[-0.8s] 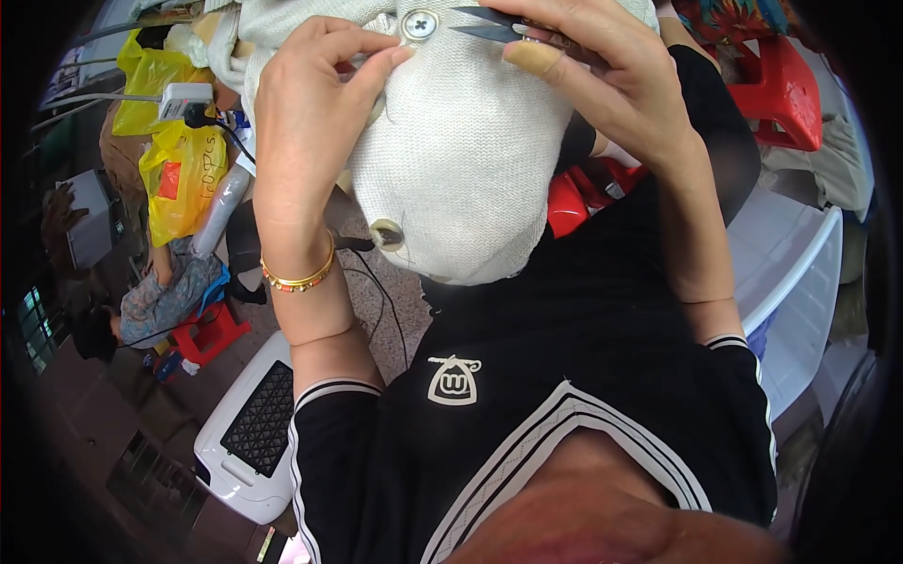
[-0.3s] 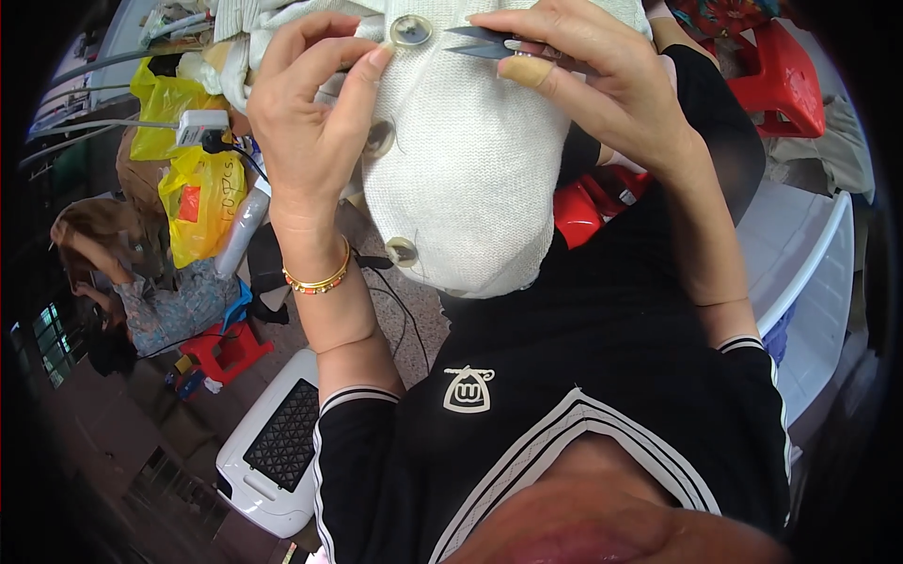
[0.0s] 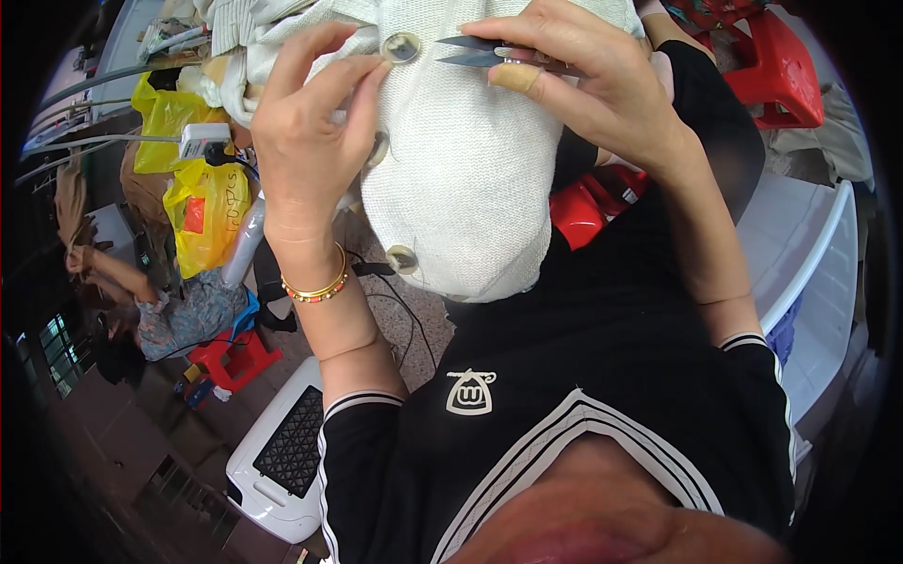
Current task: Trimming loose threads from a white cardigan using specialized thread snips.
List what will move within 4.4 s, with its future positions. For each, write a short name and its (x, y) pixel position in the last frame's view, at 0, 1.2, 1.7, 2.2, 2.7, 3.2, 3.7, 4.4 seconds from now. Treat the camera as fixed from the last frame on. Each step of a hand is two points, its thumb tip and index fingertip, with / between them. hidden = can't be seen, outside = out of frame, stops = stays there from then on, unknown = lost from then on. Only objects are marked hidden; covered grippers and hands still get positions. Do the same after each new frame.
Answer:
metal thread snips: (501, 54) (484, 50) (442, 39) (430, 34) (452, 33) (455, 32) (433, 34) (432, 33)
left hand: (376, 67)/(369, 56) (351, 39)/(359, 29) (351, 37)/(350, 31) (361, 43)/(357, 33) (384, 54)/(378, 36) (378, 53)/(376, 39) (373, 51)/(370, 36) (379, 45)/(378, 37)
right hand: (505, 77)/(477, 22) (487, 81)/(462, 32) (439, 50)/(410, 5) (430, 35)/outside (458, 42)/(441, 9) (463, 45)/(447, 10) (443, 46)/(415, 10) (440, 37)/(421, 6)

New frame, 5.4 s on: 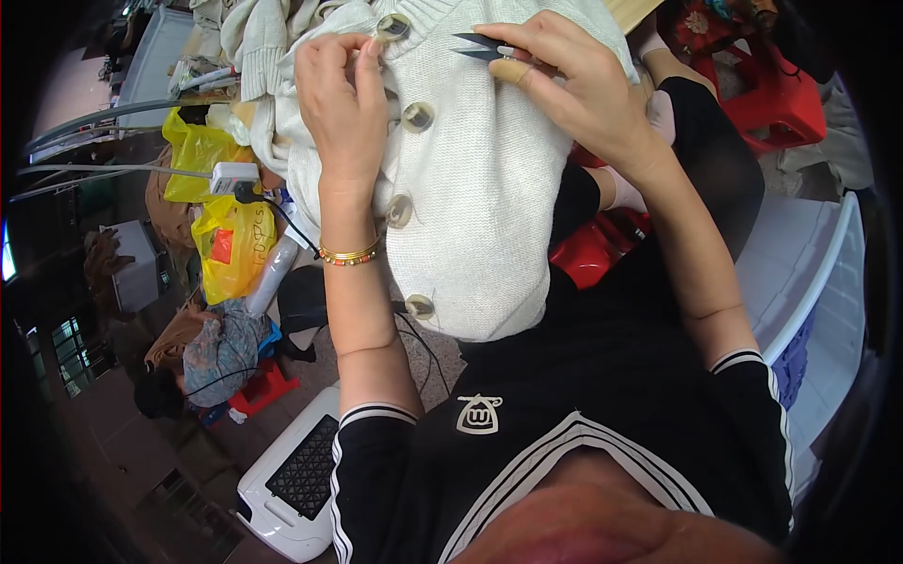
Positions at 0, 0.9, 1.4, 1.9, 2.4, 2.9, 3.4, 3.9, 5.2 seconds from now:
white knit cardigan with buttons: (459, 172) (469, 174) (467, 172) (467, 174) (477, 166) (490, 163) (496, 154) (498, 154) (483, 215)
metal thread snips: (506, 51) (474, 14) (471, 20) (452, 21) (462, 14) (451, 17) (452, 10) (442, 12) hidden
left hand: (376, 46)/(368, 48) (375, 15)/(380, 14) (370, 19)/(375, 17) (371, 25)/(374, 21) (366, 28)/(374, 24) (374, 30)/(384, 27) (376, 30)/(389, 23) (387, 26)/(391, 22) (457, 252)/(403, 206)
right hand: (500, 69)/(475, 32) (471, 27)/outside (475, 30)/(464, 4) (454, 26)/outside (466, 33)/(445, 0) (469, 29)/(440, 7) (460, 25)/(441, 8) (460, 22)/(434, 6) (402, 56)/(437, 15)

